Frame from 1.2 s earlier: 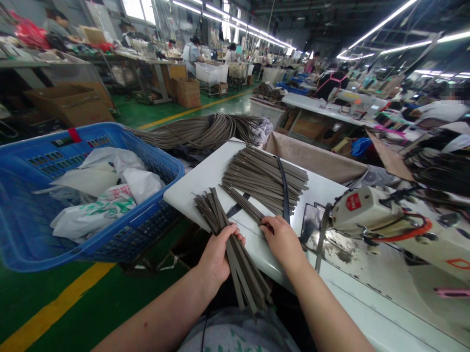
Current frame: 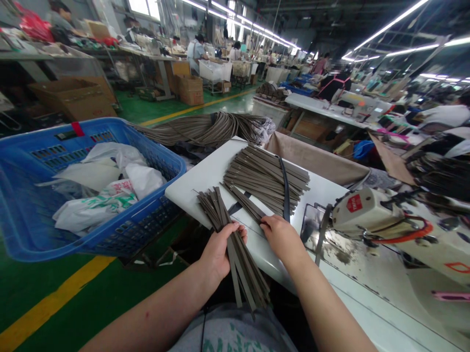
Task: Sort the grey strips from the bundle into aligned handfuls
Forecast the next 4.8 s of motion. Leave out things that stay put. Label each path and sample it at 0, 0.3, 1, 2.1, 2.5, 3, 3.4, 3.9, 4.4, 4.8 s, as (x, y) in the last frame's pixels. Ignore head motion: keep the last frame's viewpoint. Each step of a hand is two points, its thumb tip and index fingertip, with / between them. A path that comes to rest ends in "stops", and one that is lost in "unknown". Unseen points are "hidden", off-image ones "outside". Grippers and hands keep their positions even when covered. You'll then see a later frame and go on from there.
right hand: (264, 224)/(260, 224) (261, 229)/(259, 225) (266, 222)/(266, 217) (267, 224)/(266, 221) (268, 224)/(266, 223) (262, 232)/(261, 231) (260, 240)/(255, 233) (267, 208)/(270, 195) (263, 223)/(262, 220) (267, 221)/(263, 225)

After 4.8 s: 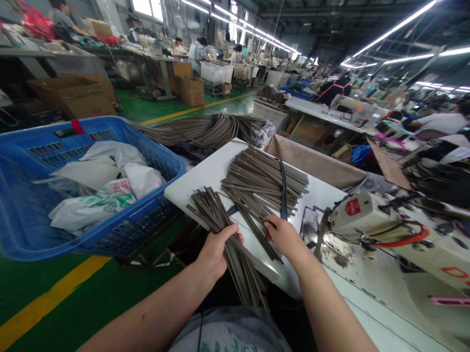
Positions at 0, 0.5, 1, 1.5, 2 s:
right hand: (266, 223)/(262, 227) (258, 232)/(261, 230) (259, 232)/(260, 230) (256, 233)/(260, 230) (262, 233)/(259, 232)

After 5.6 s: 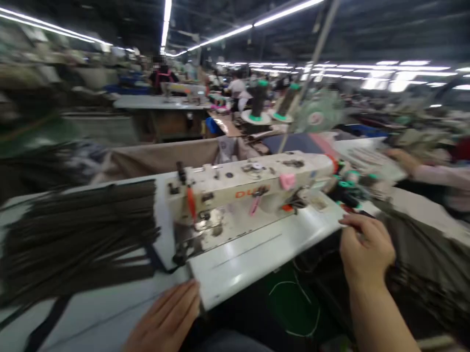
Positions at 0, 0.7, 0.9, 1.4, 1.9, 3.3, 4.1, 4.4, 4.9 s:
handful of grey strips: hidden hidden hidden (88, 292) (89, 288) (62, 308) outside outside outside
right hand: (348, 226)/(338, 221) (113, 283)/(110, 271) (114, 271)/(116, 261) (118, 276)/(119, 274) (124, 286)/(130, 274) (112, 303)/(109, 302) (105, 255)/(93, 253) (102, 260)/(102, 257) (123, 256)/(122, 255)

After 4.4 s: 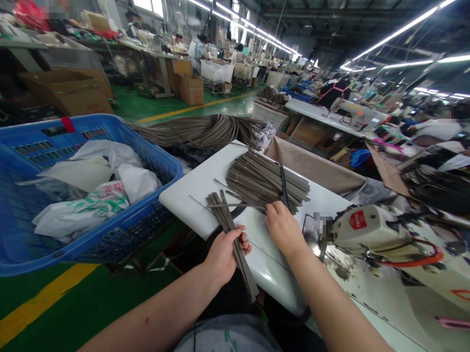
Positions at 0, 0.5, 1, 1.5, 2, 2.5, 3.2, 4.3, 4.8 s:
left hand: (242, 230)/(243, 228) (242, 231)/(243, 227) (241, 230)/(243, 227) (245, 218)/(244, 222) (243, 219)/(239, 227) (244, 220)/(239, 228) stops
right hand: (269, 214)/(266, 210) (274, 220)/(271, 218) (273, 219)/(270, 218) (255, 234)/(256, 235) (266, 229)/(263, 222) (263, 232)/(261, 229) (263, 229)/(263, 221) (262, 224)/(261, 210) (261, 226)/(261, 221)

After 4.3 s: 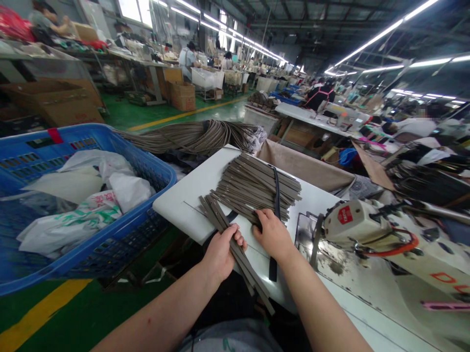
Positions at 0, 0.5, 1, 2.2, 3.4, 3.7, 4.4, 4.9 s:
right hand: (257, 225)/(256, 211) (256, 227)/(256, 222) (254, 234)/(252, 231) (263, 210)/(261, 208) (265, 213)/(261, 208) (263, 213)/(261, 209) (260, 225)/(259, 223) (268, 229)/(272, 236)

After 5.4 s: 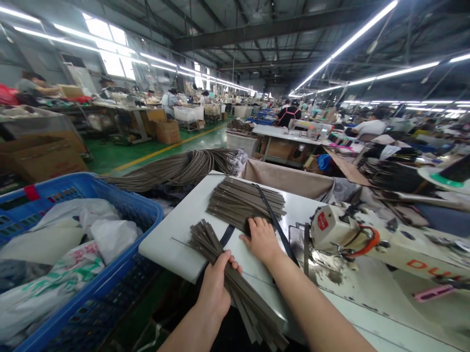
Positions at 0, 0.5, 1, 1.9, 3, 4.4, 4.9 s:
right hand: (243, 235)/(249, 220) (250, 243)/(246, 241) (250, 240)/(248, 244) (252, 238)/(250, 235) (251, 242)/(253, 239) (247, 241)/(247, 231) (250, 241)/(248, 238)

